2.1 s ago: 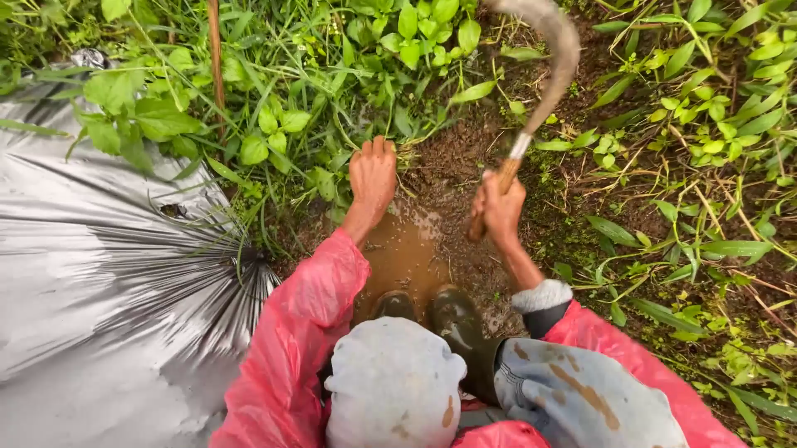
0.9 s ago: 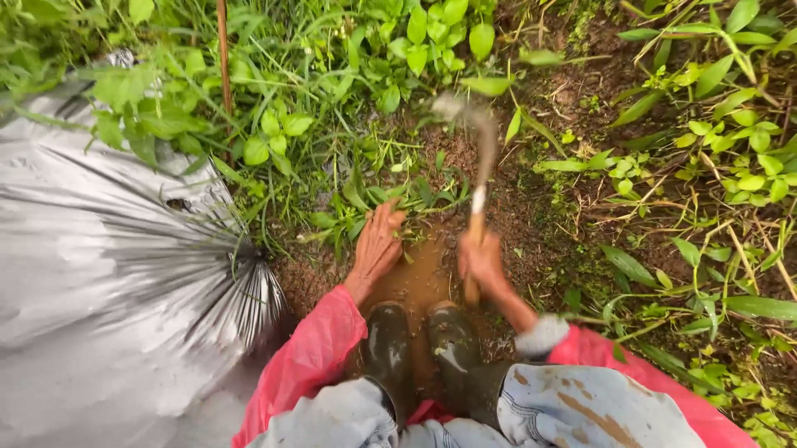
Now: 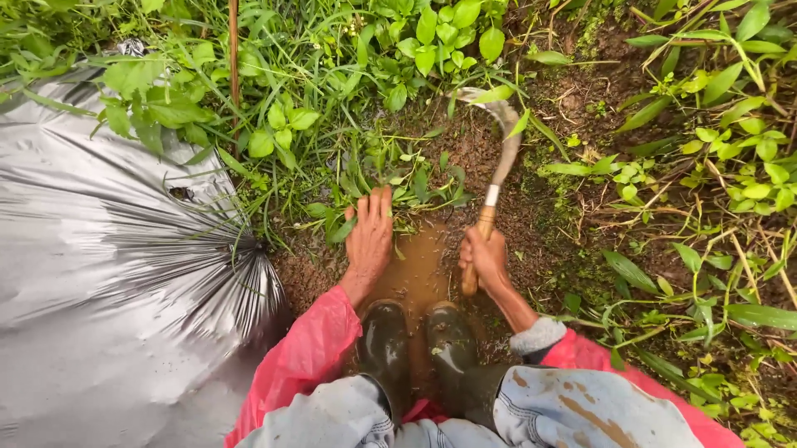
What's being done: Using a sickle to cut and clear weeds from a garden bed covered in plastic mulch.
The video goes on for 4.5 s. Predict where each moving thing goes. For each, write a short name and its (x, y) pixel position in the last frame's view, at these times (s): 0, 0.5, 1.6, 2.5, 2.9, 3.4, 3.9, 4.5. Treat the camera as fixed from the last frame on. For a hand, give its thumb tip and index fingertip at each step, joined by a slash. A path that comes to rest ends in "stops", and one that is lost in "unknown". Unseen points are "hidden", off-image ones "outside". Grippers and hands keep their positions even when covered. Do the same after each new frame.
sickle with wooden handle: (496, 184) (454, 221) (463, 181) (467, 193) (451, 212) (455, 229) (469, 214) (430, 181)
bunch of cut green weeds: (374, 188) (368, 194) (361, 200) (362, 211) (370, 210) (376, 205) (330, 202) (330, 224)
left hand: (371, 223)/(385, 190) (375, 224)/(386, 194) (371, 229)/(373, 210) (373, 231)/(380, 219) (381, 220)/(396, 195) (406, 207)/(431, 186) (349, 212)/(360, 194) (353, 254)/(351, 208)
right hand: (467, 230)/(467, 235) (447, 265)/(451, 275) (465, 207)/(448, 236) (474, 218)/(458, 246) (462, 233)/(453, 263) (469, 247)/(461, 285) (478, 248)/(460, 261) (433, 211)/(420, 232)

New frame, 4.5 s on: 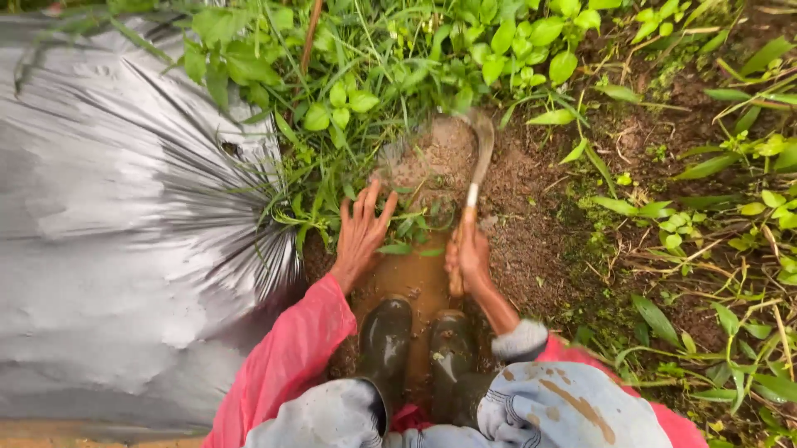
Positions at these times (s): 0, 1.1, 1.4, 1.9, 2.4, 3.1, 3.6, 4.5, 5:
sickle with wooden handle: (474, 187) (454, 203) (452, 182) (445, 211) (452, 188) (428, 194) (427, 183) (425, 193) (427, 187)
bunch of cut green weeds: (365, 208) (358, 214) (359, 216) (358, 218) (357, 230) (348, 240) stops
left hand: (379, 242)/(391, 197) (369, 236)/(381, 213) (371, 234)/(380, 215) (370, 237)/(379, 219) (370, 251)/(379, 234) (354, 260)/(363, 244) (356, 264)/(363, 242) (356, 269)/(362, 247) (357, 274)/(365, 245)
right hand: (471, 217)/(453, 235) (456, 235)/(441, 259) (454, 210)/(439, 232) (451, 242)/(441, 265) (457, 210)/(442, 234) (437, 224)/(428, 247) (429, 217)/(418, 232) (433, 221)/(422, 245) (436, 215)/(424, 236)

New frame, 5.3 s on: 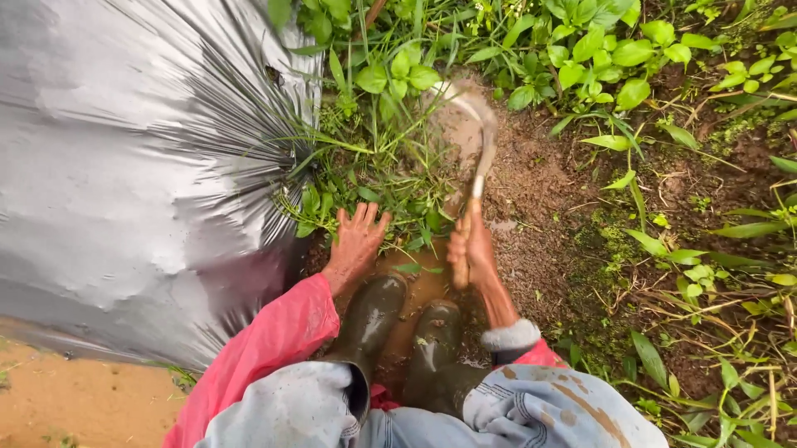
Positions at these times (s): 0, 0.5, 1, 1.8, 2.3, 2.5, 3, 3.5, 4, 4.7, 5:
sickle with wooden handle: (479, 177) (440, 212) (477, 194) (494, 233) (496, 215) (483, 212) (518, 184) (464, 216) (466, 198) (450, 211) (456, 220)
bunch of cut green weeds: (370, 207) (365, 205) (371, 207) (388, 209) (401, 218) (399, 219) (400, 223) (389, 229) (362, 229) (354, 227) (360, 216)
left hand: (367, 240)/(384, 216) (368, 246)/(385, 219) (370, 236)/(391, 217) (390, 234)/(399, 198) (400, 235)/(412, 204) (398, 234)/(409, 206) (402, 245)/(411, 212) (392, 230)/(396, 219) (364, 244)/(368, 213) (367, 248)/(349, 195) (356, 222)/(337, 173)
right hand: (476, 206)/(456, 226) (448, 239)/(442, 268) (476, 221)/(458, 245) (492, 268)/(474, 284) (491, 252)/(481, 271) (483, 245)/(470, 263) (507, 217)/(488, 231) (472, 236)/(467, 261) (470, 228)/(460, 249) (460, 239)/(455, 266) (468, 248)/(461, 270)

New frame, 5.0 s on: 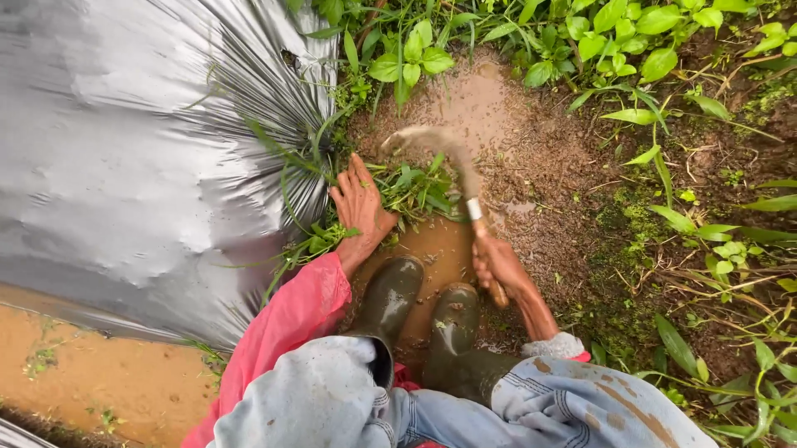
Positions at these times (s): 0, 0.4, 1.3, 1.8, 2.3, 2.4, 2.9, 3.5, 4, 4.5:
sickle with wooden handle: (472, 200) (487, 203) (440, 167) (456, 144) (441, 151) (458, 130) (436, 145) (442, 195) (474, 166) (511, 121)
bunch of cut green weeds: (376, 199) (390, 207) (369, 172) (367, 178) (365, 174) (364, 173) (363, 175) (366, 173) (398, 180) (419, 145)
left hand: (373, 206)/(354, 156) (404, 208)/(422, 192) (363, 165)/(372, 151) (363, 185)/(376, 155) (365, 190)/(373, 158) (365, 190)/(373, 156) (370, 190)/(373, 153) (375, 178)/(372, 112) (404, 172)/(424, 160) (418, 158)/(438, 117)
right hand: (485, 229)/(478, 251) (497, 235)/(489, 257) (451, 196)/(448, 221) (458, 172)/(445, 195) (447, 179)/(435, 204) (454, 160)/(439, 183) (444, 174)/(434, 202) (457, 227)/(453, 249) (476, 194)/(469, 218) (498, 157)/(482, 173)

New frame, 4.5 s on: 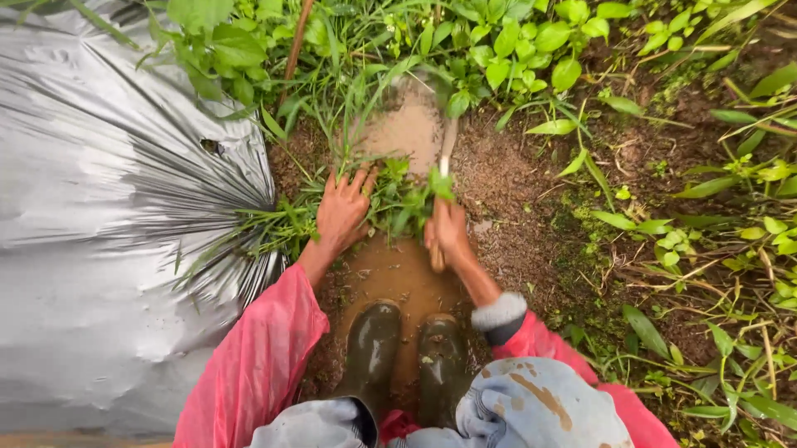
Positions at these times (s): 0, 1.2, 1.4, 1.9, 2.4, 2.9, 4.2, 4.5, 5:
sickle with wooden handle: (445, 159) (419, 171) (425, 144) (409, 195) (429, 161) (406, 194) (530, 202) (629, 186) (545, 202)
bunch of cut green weeds: (361, 202) (356, 203) (356, 198) (353, 204) (355, 207) (351, 205) (470, 147) (485, 149) (468, 145)
left hand: (364, 213)/(372, 172) (369, 226)/(372, 175) (369, 224)/(373, 175) (366, 223)/(372, 175) (366, 223)/(374, 177) (363, 214)/(369, 172) (484, 149)/(511, 136) (496, 148)/(522, 131) (485, 151)/(523, 129)
right hand: (441, 196)/(430, 212) (418, 203)/(410, 228) (424, 174)/(414, 198) (419, 223)/(414, 248) (429, 201)/(422, 215) (424, 216)/(419, 238) (495, 240)/(497, 241) (564, 204)/(555, 212) (504, 238)/(501, 246)

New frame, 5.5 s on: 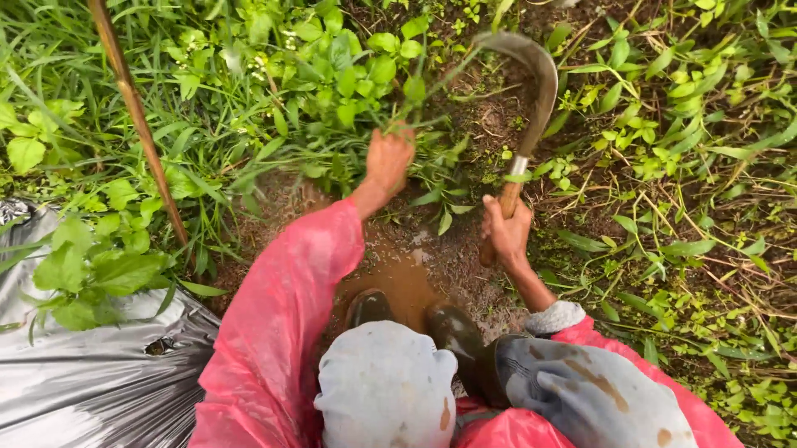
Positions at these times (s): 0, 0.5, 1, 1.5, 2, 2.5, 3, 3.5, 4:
sickle with wooden handle: (523, 152) (489, 175) (476, 155) (435, 212) (452, 182) (481, 156) (466, 142) (435, 169) (454, 130)
bunch of cut green weeds: (392, 159) (360, 201) (372, 206) (368, 210) (370, 208) (376, 204) (374, 198) (356, 201) (352, 201)
left hand: (389, 164)/(401, 130) (355, 202)/(353, 177) (371, 197)/(374, 176) (371, 199)/(380, 178) (374, 199)/(379, 185) (385, 198)/(394, 184) (387, 185)/(398, 158) (355, 180)/(361, 159) (355, 177)/(362, 158)
right hand: (486, 197)/(488, 206) (463, 215)/(463, 225) (451, 199)/(449, 202) (444, 253)/(445, 257) (443, 225)/(443, 229) (458, 204)/(458, 206) (455, 179)/(448, 190) (436, 205)/(434, 219) (443, 168)/(437, 186)

